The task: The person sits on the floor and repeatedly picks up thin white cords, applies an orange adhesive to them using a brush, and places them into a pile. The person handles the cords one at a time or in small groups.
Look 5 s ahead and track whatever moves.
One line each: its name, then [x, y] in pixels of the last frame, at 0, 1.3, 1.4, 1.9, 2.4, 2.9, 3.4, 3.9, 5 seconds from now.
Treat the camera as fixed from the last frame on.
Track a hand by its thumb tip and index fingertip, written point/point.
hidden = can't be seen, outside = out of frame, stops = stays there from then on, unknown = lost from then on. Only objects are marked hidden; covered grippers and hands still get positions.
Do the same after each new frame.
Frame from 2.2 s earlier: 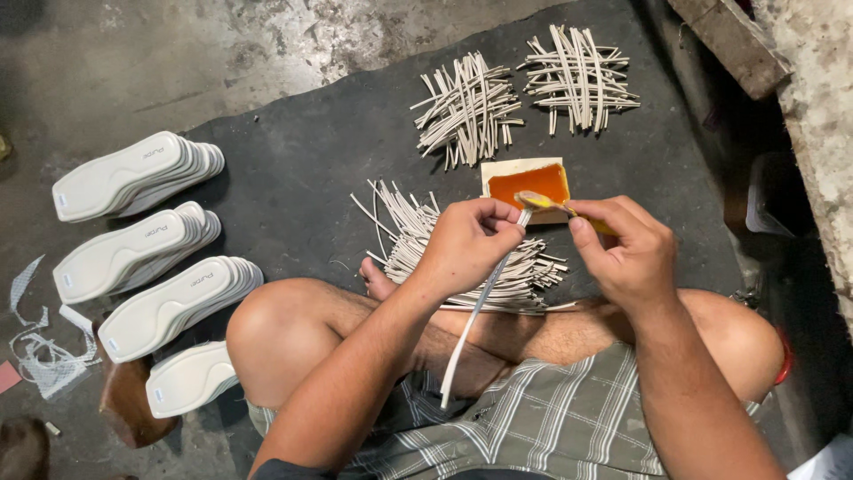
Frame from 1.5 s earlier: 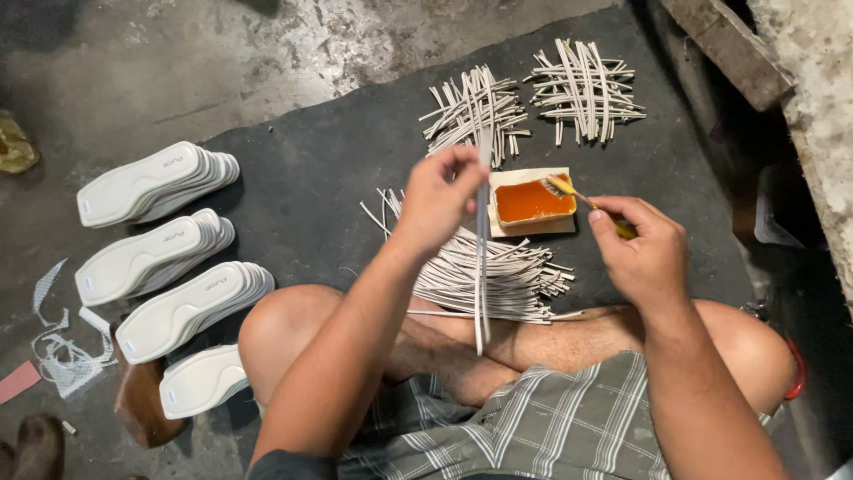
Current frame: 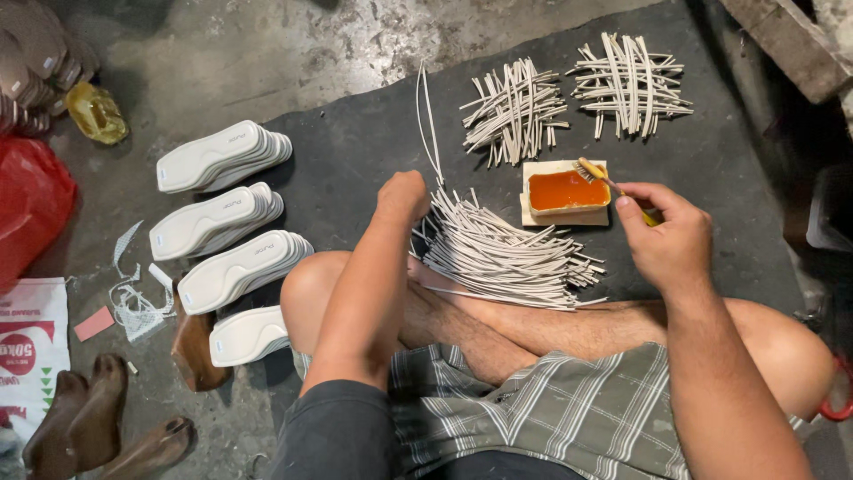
yellow toothbrush: [616, 188] [621, 199] [618, 194] [624, 189] [619, 188] [625, 189] [594, 170] [591, 192] [594, 180]
pair of white cords: hidden [572, 255] [569, 251] [548, 277] [550, 279] [549, 270] [527, 244] [485, 193] [498, 252]
left hand: [418, 212]/[416, 199] [541, 209]/[536, 178] [539, 194]/[535, 177] [545, 229]/[545, 210] [545, 236]/[545, 218] [545, 237]/[548, 219] [534, 203]/[535, 188] [486, 142]/[484, 129] [528, 209]/[538, 197]
right hand: [623, 198]/[624, 183] [563, 242]/[555, 236] [568, 232]/[561, 228] [568, 229]/[565, 225] [567, 230]/[563, 231] [567, 234]/[567, 232] [589, 201]/[591, 187] [594, 198]/[592, 187] [604, 196]/[604, 180]

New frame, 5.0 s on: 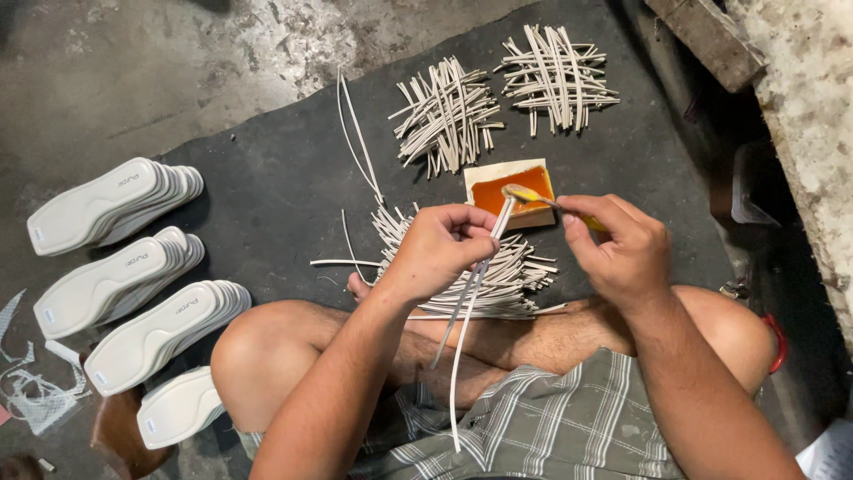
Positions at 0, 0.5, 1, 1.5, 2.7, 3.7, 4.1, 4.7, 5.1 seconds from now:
yellow toothbrush: [557, 205] [567, 215] [539, 233] [561, 229] [585, 217] [602, 170] [601, 174] [522, 229] [477, 267]
pair of white cords: [471, 293] [459, 218] [445, 200] [446, 236] [488, 299] [330, 142] [332, 152] stops
left hand: [495, 244]/[503, 229] [426, 167]/[420, 154] [396, 155]/[388, 146] [513, 261]/[523, 252] [512, 237]/[516, 222] [314, 102]/[303, 98] [330, 178]/[319, 182] [363, 260]/[357, 251] [349, 307]/[341, 295]
right hand: [569, 220]/[568, 204] [551, 236]/[546, 230] [513, 253]/[506, 263] [542, 256]/[544, 262] [595, 221]/[595, 208] [611, 179]/[615, 175] [607, 181]/[610, 177] [514, 256]/[521, 246] [483, 292]/[487, 283]

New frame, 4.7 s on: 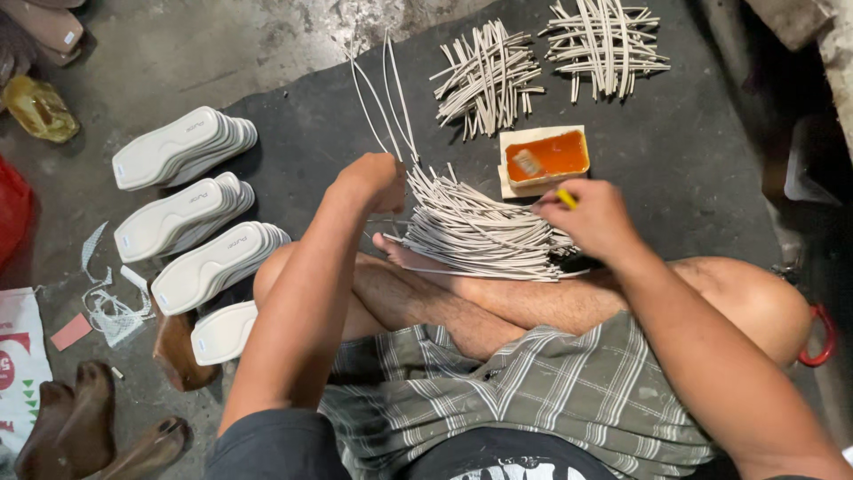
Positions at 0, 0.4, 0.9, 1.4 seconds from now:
yellow toothbrush: [550, 184] [503, 222] [573, 178] [566, 183]
left hand: [395, 206]/[390, 198] [374, 226]/[368, 215] [501, 180]/[500, 167] [492, 170]/[495, 161]
right hand: [539, 210]/[548, 202] [506, 246]/[511, 238] [531, 219]/[529, 211] [528, 221]/[524, 213]

